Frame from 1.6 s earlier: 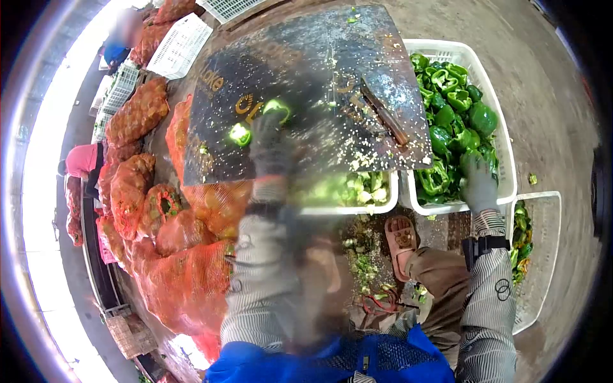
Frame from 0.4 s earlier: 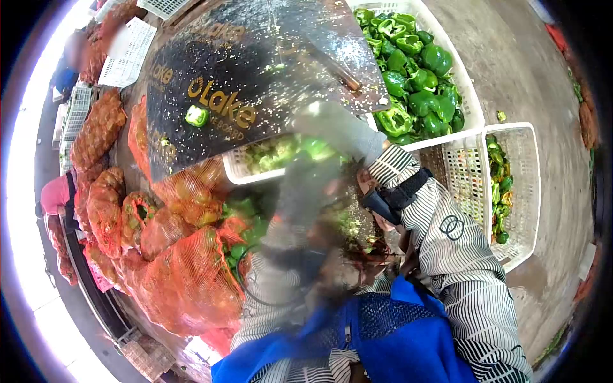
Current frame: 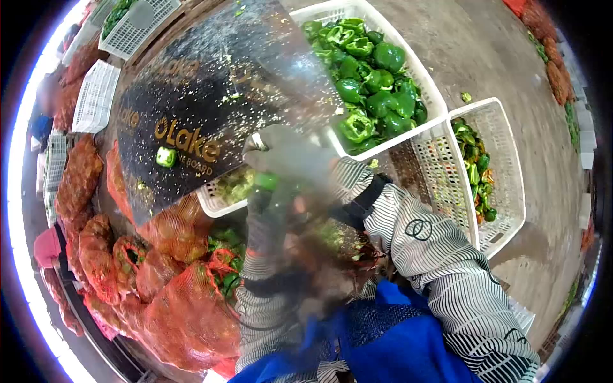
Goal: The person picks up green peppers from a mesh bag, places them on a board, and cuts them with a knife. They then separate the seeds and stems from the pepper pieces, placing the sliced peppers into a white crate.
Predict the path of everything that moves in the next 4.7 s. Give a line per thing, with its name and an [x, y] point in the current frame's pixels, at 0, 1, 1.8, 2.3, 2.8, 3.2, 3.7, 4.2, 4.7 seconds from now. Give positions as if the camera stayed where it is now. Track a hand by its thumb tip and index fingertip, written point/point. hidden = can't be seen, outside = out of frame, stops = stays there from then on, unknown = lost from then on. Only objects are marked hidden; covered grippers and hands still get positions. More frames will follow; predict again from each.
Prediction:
green pepper half: [167, 157] [163, 155] [247, 148] [245, 158] [263, 171] [287, 176] [294, 157] hidden hidden
left hand: [287, 193]/[281, 174] [185, 156]/[166, 149] [264, 176]/[256, 163] [258, 164]/[251, 148] [276, 173]/[272, 158] [286, 190]/[286, 161] [270, 160]/[265, 137] [223, 214]/[198, 201] [244, 266]/[231, 259]
right hand: [248, 156]/[263, 154] [350, 51]/[351, 33] [253, 161]/[245, 132] [281, 172]/[259, 137] [290, 197]/[259, 144] [296, 197]/[267, 155] [289, 181]/[267, 146] [335, 75]/[343, 46] [300, 115]/[293, 96]

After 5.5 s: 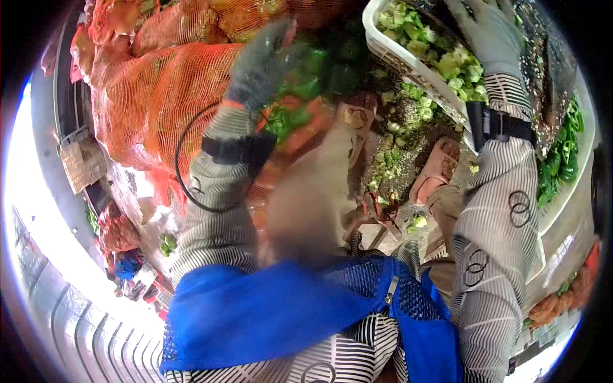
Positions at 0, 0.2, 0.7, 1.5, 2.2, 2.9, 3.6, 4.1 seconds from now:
green bell pepper: hidden [504, 18] [502, 7] [518, 19] stops
large green bell pepper: hidden hidden hidden outside [569, 87] [577, 180] [585, 149] [579, 173]
left hand: [305, 57]/[295, 28] [284, 132]/[284, 115] [285, 157]/[283, 142] [480, 21]/outside unknown
right hand: outside [499, 12]/outside unknown

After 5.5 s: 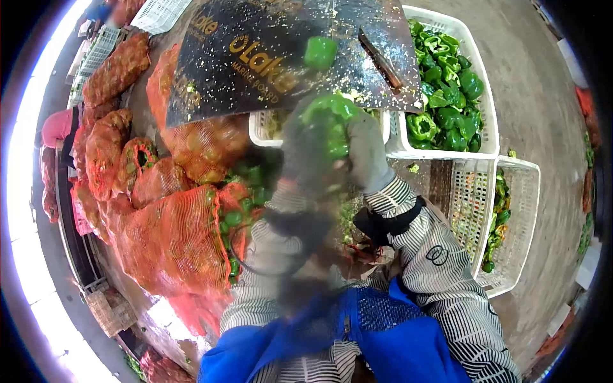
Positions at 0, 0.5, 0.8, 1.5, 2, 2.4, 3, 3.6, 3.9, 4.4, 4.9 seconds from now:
wooden-handled knife: [380, 59] [380, 59] [380, 59] [380, 59] [380, 59] [380, 59] [340, 77] [331, 97] [355, 110] [390, 131] [362, 63]
green bell pepper: [320, 53] [320, 53] [320, 53] [320, 53] [339, 66] [329, 79] [309, 81] [310, 77] [306, 79] [313, 80] [236, 75]
large green bell pepper: [329, 123] [296, 110] [237, 125] [451, 75] hidden hidden hidden hidden hidden hidden hidden
left hand: [330, 115]/[327, 100] [288, 101]/[302, 101] [205, 110]/[234, 87] [326, 56]/[296, 38] [353, 72]/[333, 47] [353, 90]/[325, 53] [300, 76]/[297, 66] [307, 71]/[299, 62] [304, 72]/[293, 66] [322, 84]/[291, 68] [229, 72]/[242, 67]
right hand: [330, 119]/[321, 105] [305, 136]/[296, 109] [322, 121]/[309, 90] [450, 77]/[454, 69] [407, 80]/[410, 57] [353, 67]/[347, 53] [344, 78]/[345, 69] [336, 109]/[338, 91] [325, 114]/[330, 100] [391, 143]/[400, 122] [373, 75]/[376, 57]

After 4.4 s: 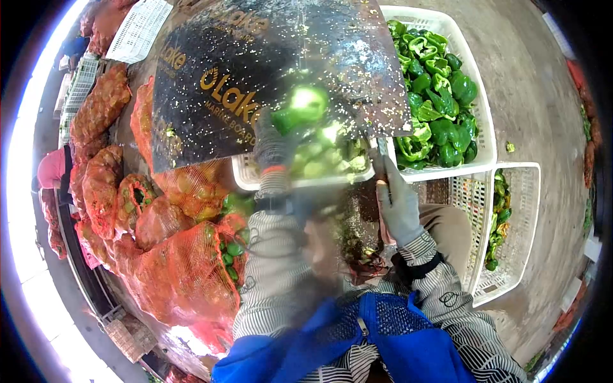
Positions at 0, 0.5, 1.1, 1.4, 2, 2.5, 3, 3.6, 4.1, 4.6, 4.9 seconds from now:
wooden-handled knife: [377, 161] [342, 85] [338, 74] stops
green bell pepper: [290, 117] [207, 129] [189, 158] [187, 164] [188, 179] [192, 175] [213, 160] [293, 143] [332, 168] [308, 177] [296, 182]
left hand: [299, 122]/[264, 108] [197, 132]/[211, 120] [166, 169]/[187, 142] [163, 173]/[184, 148] [164, 189]/[183, 163] [167, 185]/[185, 161] [185, 161]/[202, 140] [297, 159]/[280, 113] [362, 194]/[353, 184] [325, 182]/[328, 156] [301, 172]/[308, 157]
right hand: [377, 186]/[386, 160] [353, 109]/[355, 87] [285, 171]/[293, 168] [290, 177]/[296, 170] [269, 176]/[268, 164] [280, 166]/[287, 165] [312, 175]/[317, 163] [298, 163]/[297, 136] [344, 181]/[329, 164] [314, 207]/[318, 176] [309, 210]/[303, 171]

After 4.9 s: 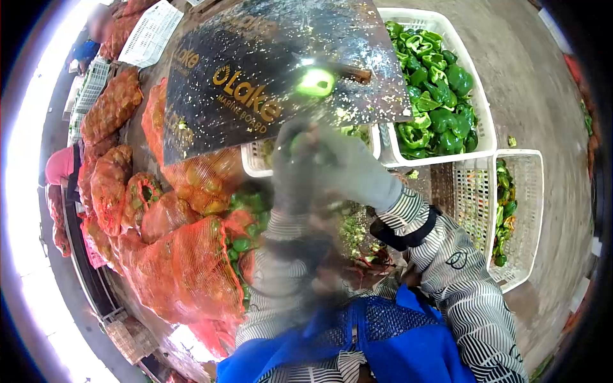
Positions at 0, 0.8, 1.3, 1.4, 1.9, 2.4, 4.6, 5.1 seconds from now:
green bell pepper: [302, 146] [278, 152] [264, 155] [266, 153] [453, 78] hidden hidden hidden
green pepper half: [316, 82] [316, 82] [316, 82] [316, 82] [318, 81] [353, 114] [342, 122] [394, 112]
left hand: [305, 130]/[313, 124] [310, 138]/[316, 126] [239, 135]/[261, 126] [230, 136]/[261, 121] [326, 82]/[309, 66] [360, 109]/[355, 79] [324, 124]/[324, 115] [352, 143]/[345, 129]
right hand: [313, 167]/[308, 132] [302, 175]/[300, 154] [329, 154]/[316, 132] [322, 159]/[307, 136] [447, 95]/[456, 93] [373, 126]/[373, 87] [348, 131]/[348, 102] [393, 120]/[381, 100]

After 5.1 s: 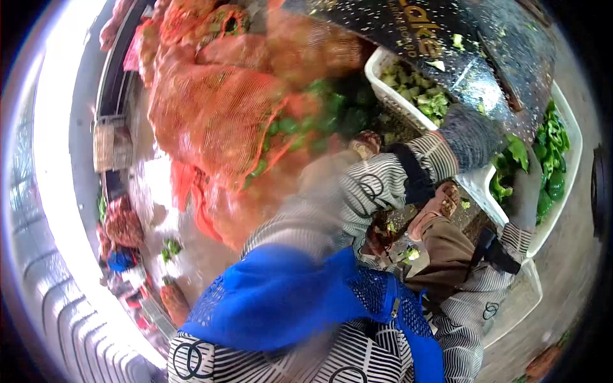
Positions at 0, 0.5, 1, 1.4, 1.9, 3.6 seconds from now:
orange mesh bag of peppers: [218, 120] [218, 120] [227, 131] [223, 122] [220, 119] [220, 114]
left hand: [492, 141]/[492, 126] [295, 131]/[291, 118] [250, 181]/[235, 170] [228, 168]/[220, 162] [243, 169]/[232, 163] [332, 90]/[324, 82]
right hand: [522, 160]/[525, 138] [540, 160]/[546, 148] [396, 158]/[395, 146] [377, 156]/[371, 141] [381, 161]/[375, 146] [404, 151]/[401, 136]

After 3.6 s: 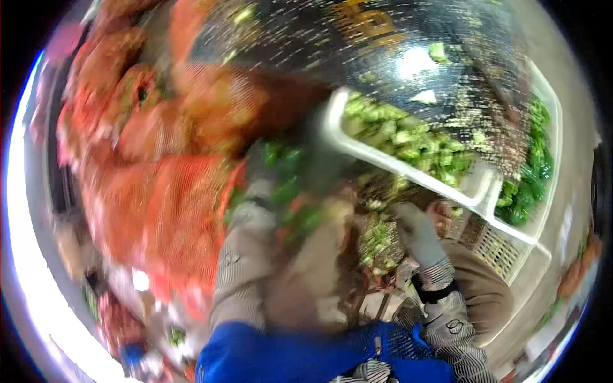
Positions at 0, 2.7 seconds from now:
green bell pepper: [278, 158] [537, 242]
left hand: [283, 154]/[268, 143] [538, 241]/[541, 208]
right hand: [401, 220]/[393, 203] [545, 261]/[550, 217]

